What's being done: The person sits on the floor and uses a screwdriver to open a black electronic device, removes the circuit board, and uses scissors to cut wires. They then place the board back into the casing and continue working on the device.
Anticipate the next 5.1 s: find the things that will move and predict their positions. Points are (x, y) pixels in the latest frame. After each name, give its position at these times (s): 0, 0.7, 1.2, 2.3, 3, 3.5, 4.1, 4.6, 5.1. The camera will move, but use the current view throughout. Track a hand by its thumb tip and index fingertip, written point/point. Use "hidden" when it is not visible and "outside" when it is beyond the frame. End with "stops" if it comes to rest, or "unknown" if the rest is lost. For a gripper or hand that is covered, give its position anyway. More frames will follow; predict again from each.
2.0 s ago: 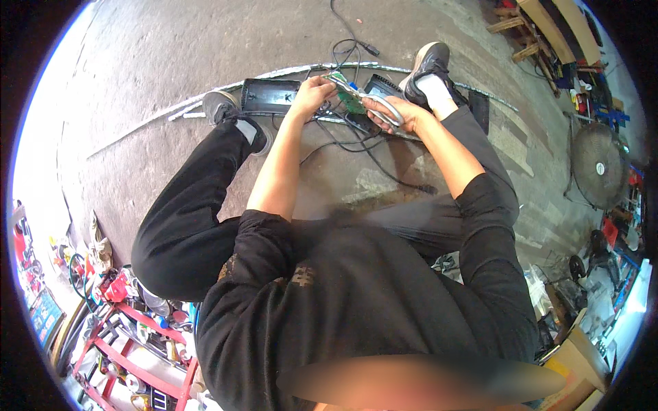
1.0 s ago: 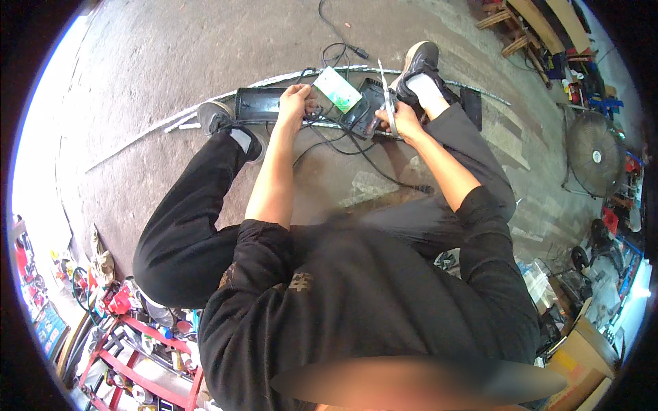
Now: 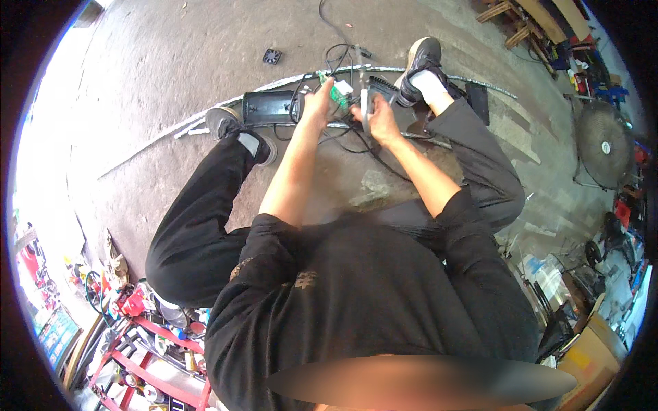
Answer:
silver scissors: (364, 98) (384, 114) (395, 100) (346, 138) (350, 143) (365, 133) (400, 87) (403, 68) (380, 116)
green circuit board: (337, 92) (312, 79) (304, 81) (302, 75) (303, 78) (302, 79) (327, 112) (327, 116) (311, 106)
left hand: (327, 80)/(329, 92) (296, 64)/(309, 60) (295, 67)/(302, 67) (264, 80)/(295, 52) (263, 82)/(299, 56) (278, 68)/(300, 61) (322, 108)/(345, 98) (322, 114)/(341, 109) (308, 105)/(328, 97)
right hand: (353, 110)/(363, 102) (361, 126)/(370, 120) (378, 108)/(392, 101) (333, 128)/(330, 145) (333, 127)/(340, 157) (350, 114)/(346, 137) (377, 76)/(366, 88) (365, 61)/(368, 66) (367, 133)/(372, 129)

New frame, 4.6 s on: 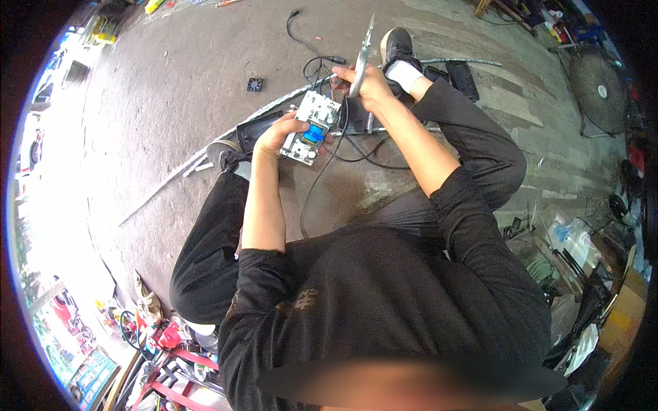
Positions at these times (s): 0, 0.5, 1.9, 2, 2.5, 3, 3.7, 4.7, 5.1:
silver scissors: (361, 64) (360, 115) (348, 121) (352, 121) (349, 170) stops
green circuit board: (311, 127) (293, 121) (300, 130) (299, 131) (286, 95) (310, 93) (325, 86) (345, 69) (346, 80)
left hand: (304, 127)/(325, 117) (290, 121)/(309, 110) (296, 129)/(313, 121) (293, 130)/(312, 119) (255, 88)/(289, 74) (275, 79)/(307, 71) (287, 80)/(318, 61) (349, 99)/(322, 66) (338, 98)/(328, 70)
right hand: (335, 67)/(341, 71) (355, 135)/(361, 130) (348, 139)/(359, 134) (346, 137)/(358, 132) (351, 183)/(366, 170) (338, 82)/(340, 76) (333, 90)/(332, 75) (365, 71)/(344, 65) (360, 75)/(341, 68)

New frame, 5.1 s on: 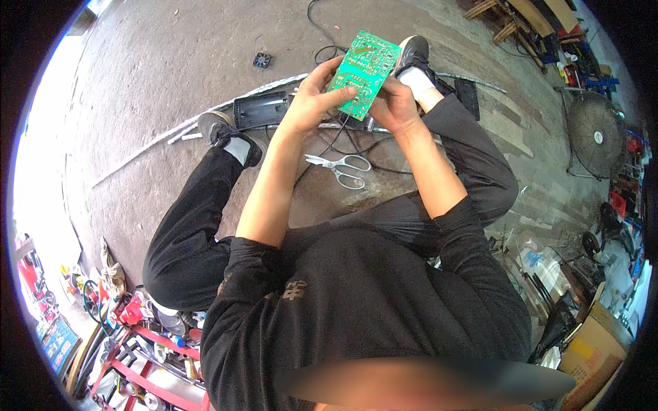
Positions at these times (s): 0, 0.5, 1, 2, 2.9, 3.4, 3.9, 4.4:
green circuit board: (363, 75) (349, 71) (337, 68) (297, 64) (285, 69) (297, 89) (309, 84) (320, 82)
black plastic casing half: (358, 121) (358, 121) (358, 121) (367, 104) (402, 52) (367, 120) (362, 116) (361, 124)
left hand: (353, 91)/(346, 61) (328, 86)/(339, 52) (326, 90)/(332, 47) (279, 71)/(302, 58) (272, 73)/(294, 66) (298, 93)/(303, 92) (326, 95)/(323, 89) (280, 112)/(271, 107)
right hand: (378, 73)/(360, 62) (374, 61)/(354, 55) (366, 56)/(349, 52) (378, 101)/(383, 109) (410, 67)/(414, 60) (374, 113)/(382, 105) (328, 146)/(331, 140) (360, 112)/(368, 106)

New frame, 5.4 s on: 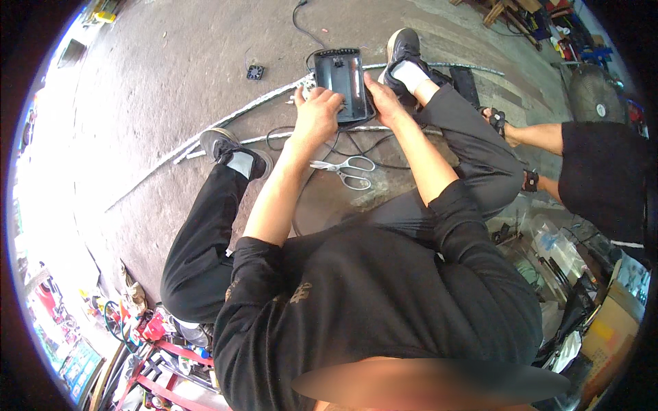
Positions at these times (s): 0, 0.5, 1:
black plastic casing half: (342, 86) (357, 83) (361, 99)
left hand: (339, 106)/(340, 100) (343, 92)/(325, 74) (334, 86)/(341, 88)
right hand: (366, 75)/(355, 84) (361, 92)/(356, 85) (355, 97)/(351, 90)

